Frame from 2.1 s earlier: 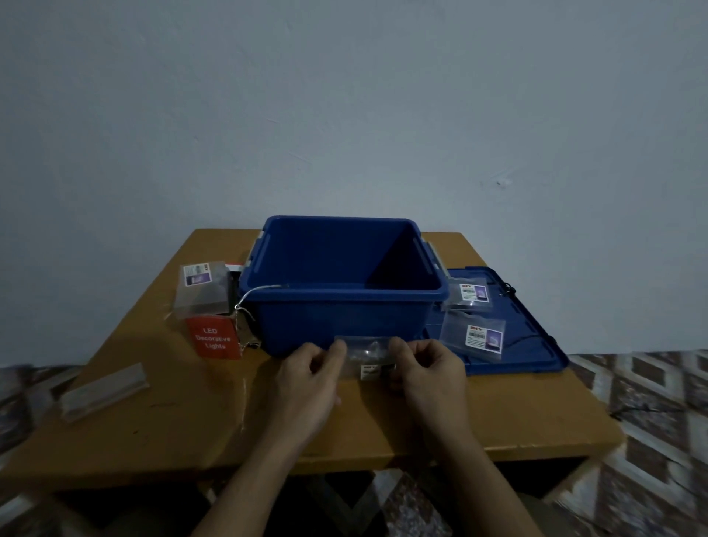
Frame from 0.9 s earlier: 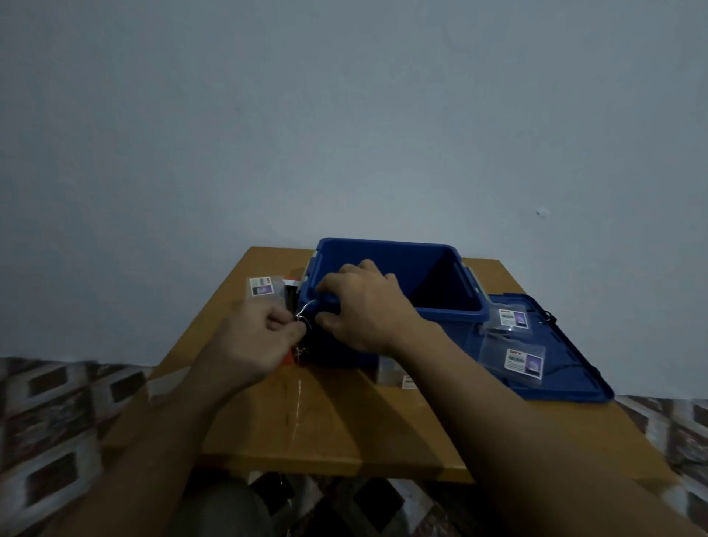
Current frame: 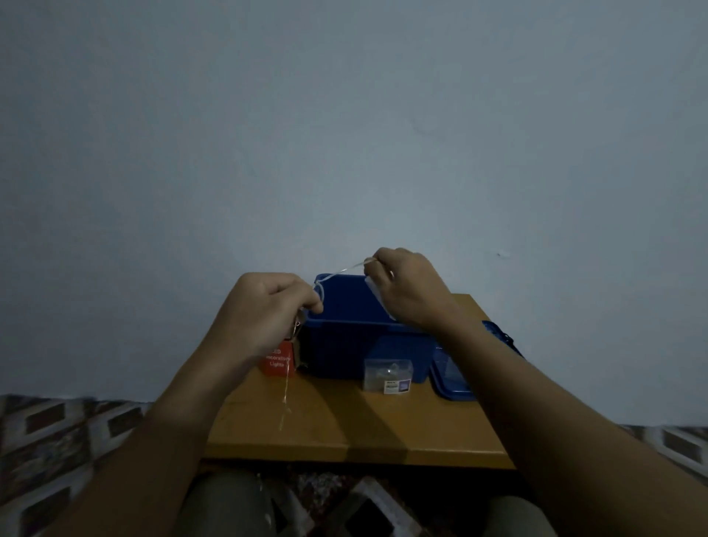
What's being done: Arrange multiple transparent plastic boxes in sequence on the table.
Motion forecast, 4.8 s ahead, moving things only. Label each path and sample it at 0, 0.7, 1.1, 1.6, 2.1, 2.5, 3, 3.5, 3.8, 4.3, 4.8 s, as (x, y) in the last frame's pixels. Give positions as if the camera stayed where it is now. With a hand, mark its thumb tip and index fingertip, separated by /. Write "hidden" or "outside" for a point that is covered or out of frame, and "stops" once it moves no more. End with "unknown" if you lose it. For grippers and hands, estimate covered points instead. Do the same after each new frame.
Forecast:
string lights with clear battery box: (376, 293) (385, 316) (368, 303) (371, 293) (383, 292) (379, 297) (359, 384) (375, 299) (381, 303) stops
left hand: (310, 292)/(320, 314) (380, 321)/(383, 350) (349, 319)/(365, 338) (353, 313)/(369, 309) (357, 331)/(368, 353) (354, 327)/(358, 348) (365, 305)/(353, 339) (375, 316)/(390, 332) (378, 321)/(394, 330) (381, 332)/(388, 336) (382, 336)/(391, 323)
right hand: (368, 263)/(376, 280) (377, 299)/(383, 302) (385, 314)/(382, 310) (397, 303)/(390, 298) (406, 301)/(396, 294) (407, 309)/(386, 303) (385, 373)/(379, 363) (395, 311)/(398, 297) (402, 312)/(395, 284) (411, 318)/(406, 298) (405, 317)/(402, 298)

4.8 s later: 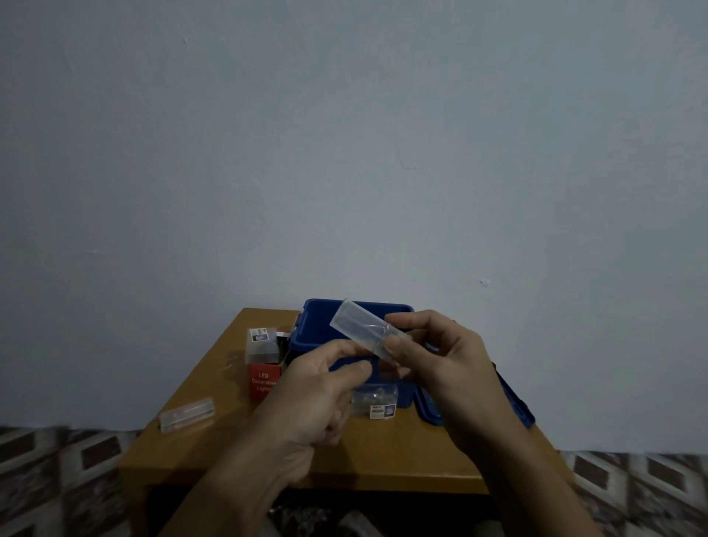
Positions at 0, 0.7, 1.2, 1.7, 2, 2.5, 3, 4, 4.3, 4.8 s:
string lights with clear battery box: (370, 330) (370, 343) (364, 390) (385, 319) (383, 327) (385, 335) (384, 332) (370, 400) (381, 365) (386, 332)
left hand: (366, 359)/(375, 347) (370, 370)/(373, 394) (372, 323)/(353, 357) (373, 317)/(387, 341) (376, 343)/(384, 341) (374, 349)/(390, 351) (376, 355)/(389, 346) (376, 332)/(365, 363) (375, 328)/(378, 350) (372, 344)/(361, 340)
right hand: (388, 342)/(385, 323) (401, 354)/(380, 338) (383, 380)/(378, 370) (402, 327)/(398, 311) (404, 334)/(394, 307) (407, 341)/(400, 323) (409, 338)/(400, 319) (395, 389)/(381, 378) (395, 360)/(389, 346) (405, 338)/(399, 321)

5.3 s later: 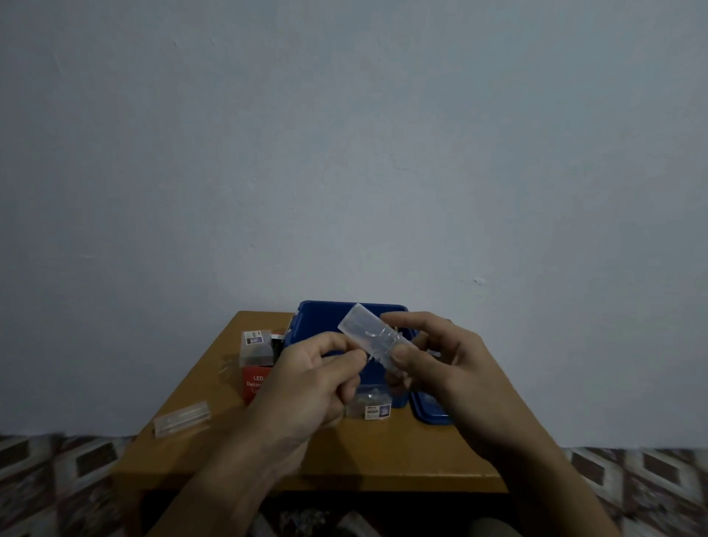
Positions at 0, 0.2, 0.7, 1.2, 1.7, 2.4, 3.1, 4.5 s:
string lights with clear battery box: (375, 338) (376, 340) (380, 336) (382, 337) (363, 411) (385, 336) (374, 341) (358, 386)
left hand: (362, 350)/(369, 350) (366, 357)/(372, 357) (368, 357)/(378, 346) (360, 373)/(366, 394) (366, 344)/(355, 372) (372, 343)/(357, 320) (363, 345)/(360, 338) (355, 366)/(349, 377)
right hand: (396, 347)/(381, 319) (397, 349)/(387, 330) (403, 343)/(394, 323) (410, 353)/(391, 325) (389, 404)/(373, 388) (398, 347)/(391, 326) (398, 348)/(386, 325) (354, 385)/(360, 379)

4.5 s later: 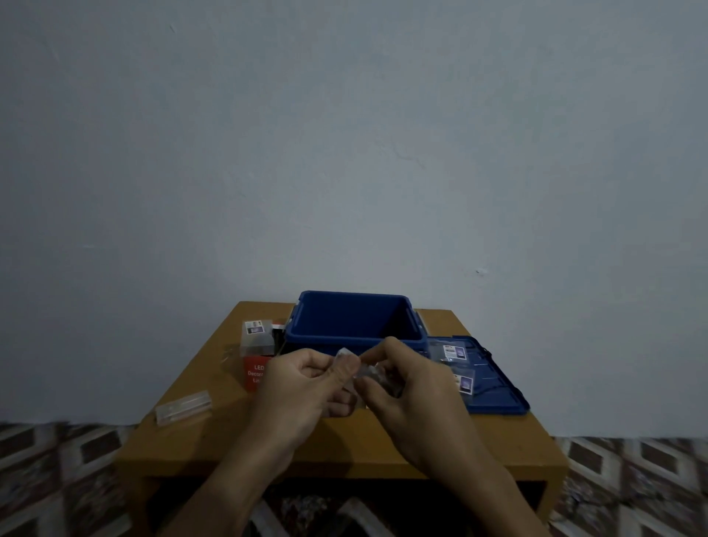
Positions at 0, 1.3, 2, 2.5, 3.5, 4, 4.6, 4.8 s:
string lights with clear battery box: (360, 374) (477, 380) (439, 397) (382, 415) (359, 393) (349, 403) (355, 412) (356, 416)
clear labeled zip bag: (464, 382) (454, 377) (404, 389) (354, 405) (356, 413) (352, 416) (357, 409) (358, 412)
left hand: (356, 354)/(350, 366) (456, 371)/(429, 352) (396, 384)/(394, 380) (343, 417)/(348, 385) (345, 414)/(347, 389) (336, 417)/(337, 378) (337, 393)/(332, 393) (335, 397)/(337, 396)
right hand: (355, 373)/(361, 367) (480, 377)/(484, 378) (444, 396)/(446, 393) (385, 411)/(391, 410) (366, 397)/(367, 389) (354, 399)/(353, 396) (378, 395)/(383, 398) (380, 398)/(380, 407)

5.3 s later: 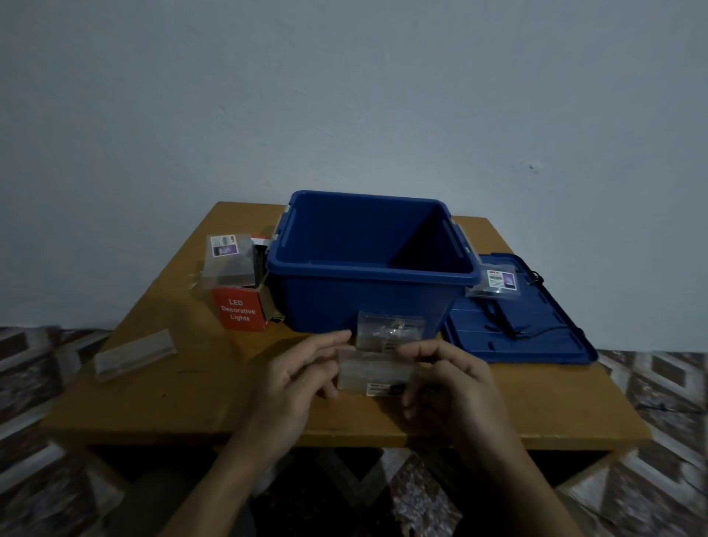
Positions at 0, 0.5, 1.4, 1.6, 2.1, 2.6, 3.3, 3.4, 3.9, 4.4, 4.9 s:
string lights with clear battery box: (373, 371) (370, 375) (362, 376) (350, 373) (318, 337) (336, 331) (335, 330) (335, 330) (335, 330) (335, 330) hidden
clear labeled zip bag: (374, 372) (371, 376) (362, 378) (350, 374) (317, 337) (335, 331) stops
string lights with clear battery box: (135, 354) (135, 354) (135, 354) (135, 354) (135, 354) (135, 354) (135, 354) (135, 354) (104, 386) (156, 366) (392, 402)
left hand: (336, 354)/(349, 332) (349, 357)/(354, 340) (333, 350)/(345, 350) (317, 348)/(323, 364) (279, 325)/(287, 326) (301, 337)/(305, 328) (102, 331)/(102, 308) (66, 348)/(79, 316) (86, 378)/(97, 381) (117, 362)/(121, 376) (311, 430)/(333, 448)
right hand: (417, 363)/(396, 358) (401, 366)/(397, 362) (397, 363)/(396, 365) (383, 356)/(383, 358) (346, 337)/(347, 330) (358, 350)/(357, 336) (177, 371)/(169, 347) (141, 372)/(135, 343) (94, 391)/(109, 363) (113, 400)/(135, 349) (353, 459)/(375, 359)

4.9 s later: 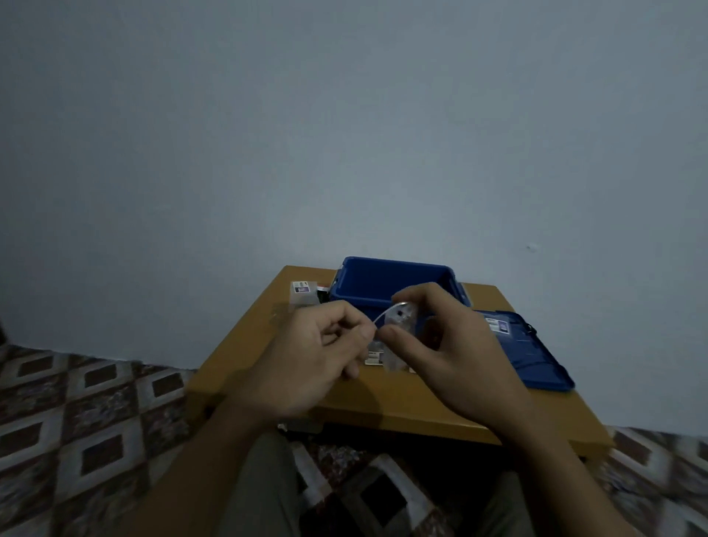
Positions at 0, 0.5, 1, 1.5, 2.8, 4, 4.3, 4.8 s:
string lights with clear battery box: (399, 331) (457, 355) (469, 353) (469, 346) (476, 348) (475, 339) (476, 340) (470, 356)
left hand: (367, 327)/(374, 339) (442, 354)/(438, 375) (467, 362)/(458, 377) (458, 358)/(466, 375) (467, 355)/(483, 373) (474, 368)/(498, 347) (465, 380)/(478, 391) (452, 367)/(464, 395)
right hand: (382, 327)/(392, 302) (464, 367)/(467, 352) (492, 370)/(494, 359) (491, 363)/(490, 347) (487, 365)/(498, 353) (501, 366)/(494, 341) (508, 359)/(499, 333) (518, 381)/(500, 357)

